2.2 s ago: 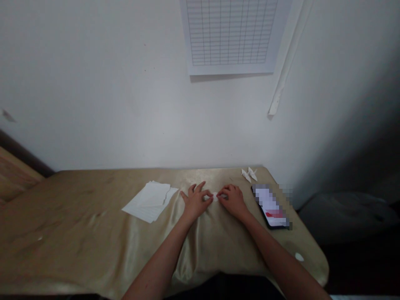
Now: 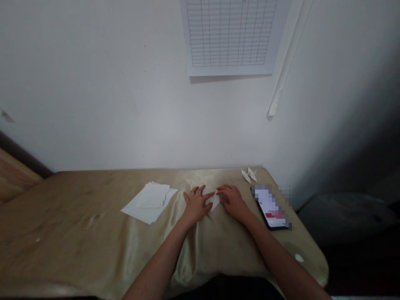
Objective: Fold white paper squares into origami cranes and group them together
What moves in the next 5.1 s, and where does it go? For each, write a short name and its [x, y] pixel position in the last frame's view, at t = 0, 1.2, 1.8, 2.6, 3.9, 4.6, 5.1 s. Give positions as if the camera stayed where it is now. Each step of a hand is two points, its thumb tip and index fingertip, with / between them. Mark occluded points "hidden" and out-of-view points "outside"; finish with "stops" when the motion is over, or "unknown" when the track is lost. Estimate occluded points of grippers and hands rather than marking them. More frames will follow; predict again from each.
left hand: [211, 205]/[214, 193] [214, 204]/[214, 201] [213, 203]/[212, 201] [212, 201]/[212, 201] [213, 201]/[214, 199] stops

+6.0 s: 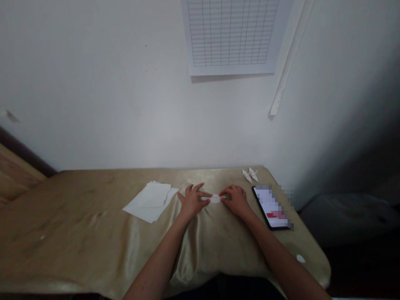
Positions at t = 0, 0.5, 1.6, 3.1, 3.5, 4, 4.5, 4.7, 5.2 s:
left hand: [209, 201]/[211, 196] [210, 202]/[212, 197] [211, 198]/[213, 197] [215, 204]/[215, 204] [215, 201]/[215, 203] [215, 201]/[214, 203] [214, 202]/[214, 202] [214, 201]/[214, 202] [215, 202]/[215, 197]

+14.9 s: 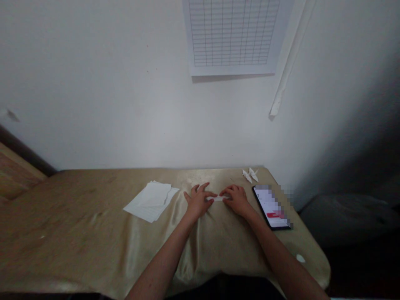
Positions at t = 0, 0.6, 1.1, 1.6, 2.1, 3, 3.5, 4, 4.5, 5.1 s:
right hand: [226, 200]/[220, 195] [226, 200]/[219, 194] [221, 198]/[219, 198] [223, 193]/[222, 191] [221, 194]/[221, 191] [220, 194]/[221, 194] [219, 195]/[218, 194] [218, 196]/[217, 195] [220, 197]/[219, 196] [221, 195]/[220, 194]

